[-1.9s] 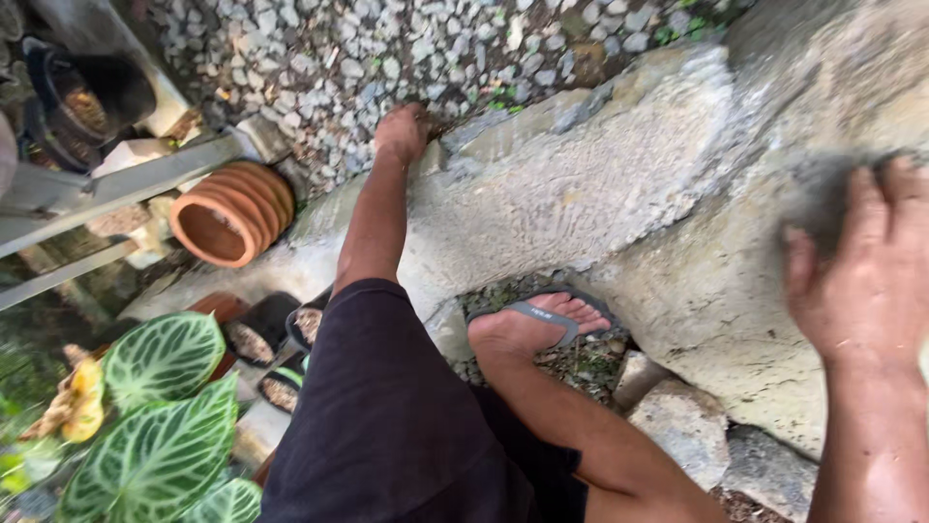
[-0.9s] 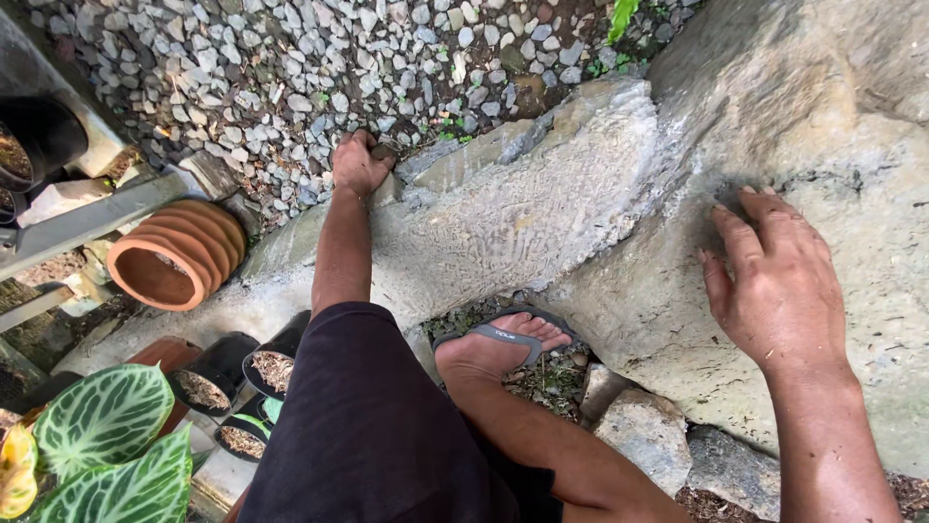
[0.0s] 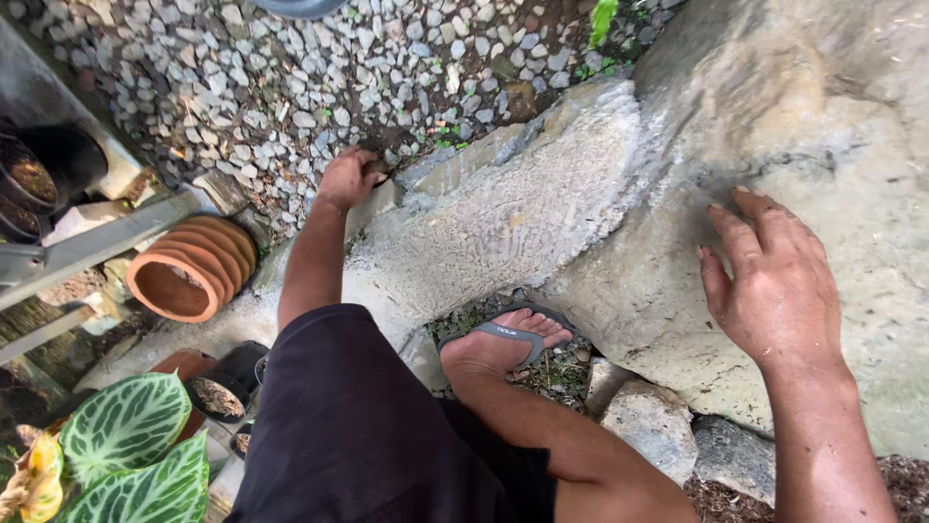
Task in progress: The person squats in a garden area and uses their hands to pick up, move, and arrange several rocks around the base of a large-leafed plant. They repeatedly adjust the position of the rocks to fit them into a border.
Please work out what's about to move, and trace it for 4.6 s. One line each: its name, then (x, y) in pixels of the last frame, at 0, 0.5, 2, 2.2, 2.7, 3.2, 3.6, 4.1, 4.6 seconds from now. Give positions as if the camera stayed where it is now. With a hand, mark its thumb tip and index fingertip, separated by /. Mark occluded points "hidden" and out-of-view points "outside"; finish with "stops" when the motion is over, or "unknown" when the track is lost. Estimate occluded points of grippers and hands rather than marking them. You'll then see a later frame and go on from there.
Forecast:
small round brown stone: (373, 170) outside hidden hidden outside outside outside outside outside
left hand: (378, 170)/(376, 154) (737, 303)/(752, 299) outside outside outside outside outside outside outside
right hand: (705, 252)/(714, 208) (806, 411)/(864, 374) outside outside outside outside outside outside outside

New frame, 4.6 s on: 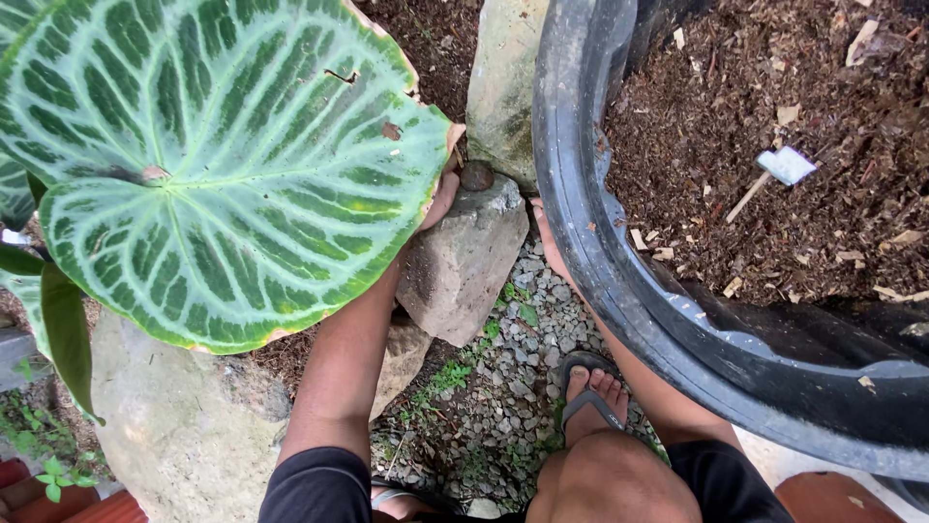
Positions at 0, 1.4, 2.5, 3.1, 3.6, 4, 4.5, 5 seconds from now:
oblong speckled gray rock: (251, 388) (251, 388) (251, 388) (280, 371) stops
left hand: (434, 149)/(433, 133) (394, 251)/(401, 216) (327, 309)/(322, 287) (334, 314)/(304, 328) (331, 327)/(314, 335) (319, 341)/(316, 334) (318, 340)/(326, 330) (321, 334)/(331, 329)
right hand: (539, 208)/(537, 200) (445, 230)/(435, 222) (342, 303)/(311, 289) (358, 334)/(331, 319) (360, 317)/(331, 301) (350, 324)/(322, 312) (345, 332)/(352, 306) (340, 332)/(336, 307)

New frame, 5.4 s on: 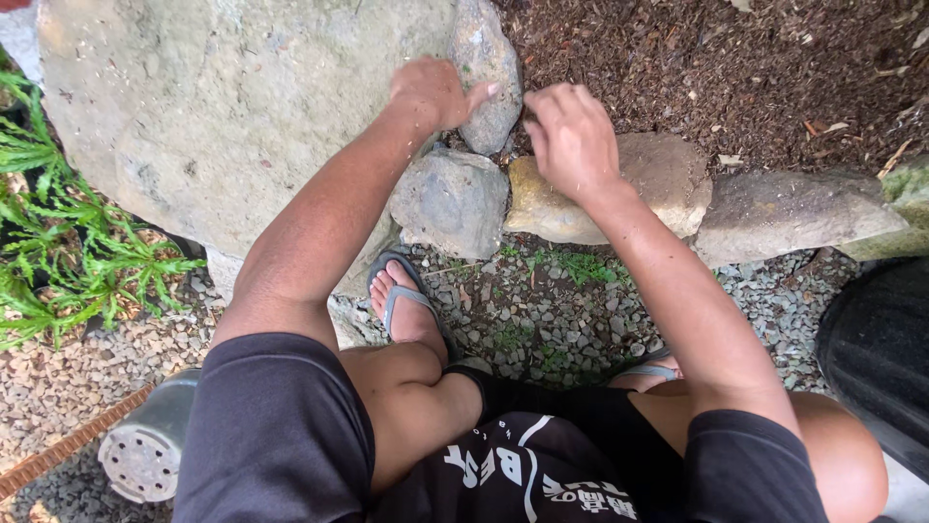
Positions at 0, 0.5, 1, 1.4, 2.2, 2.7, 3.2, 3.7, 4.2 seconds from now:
oblong speckled gray rock: (486, 76) (486, 76) (486, 76) (486, 76) (486, 76) (487, 68) (479, 64) (485, 66) (579, 43)
chunky blue-gray rock: (450, 202) (454, 201) (459, 196) (463, 207) (469, 211) (481, 211) (466, 211) (415, 148) (453, 164)
left hand: (494, 88)/(437, 74) (489, 200)/(449, 148) (455, 223)/(464, 140) (450, 243)/(461, 164) (435, 228)/(463, 179) (452, 231)/(488, 163) (446, 230)/(489, 177) (414, 171)/(420, 90) (431, 190)/(457, 101)
right hand: (528, 122)/(529, 98) (536, 152)/(526, 129) (534, 152)/(530, 129) (532, 128)/(527, 115) (533, 119)/(528, 108) (487, 117)/(522, 73) (464, 111)/(533, 67) (474, 105)/(532, 89) (569, 81)/(647, 34)

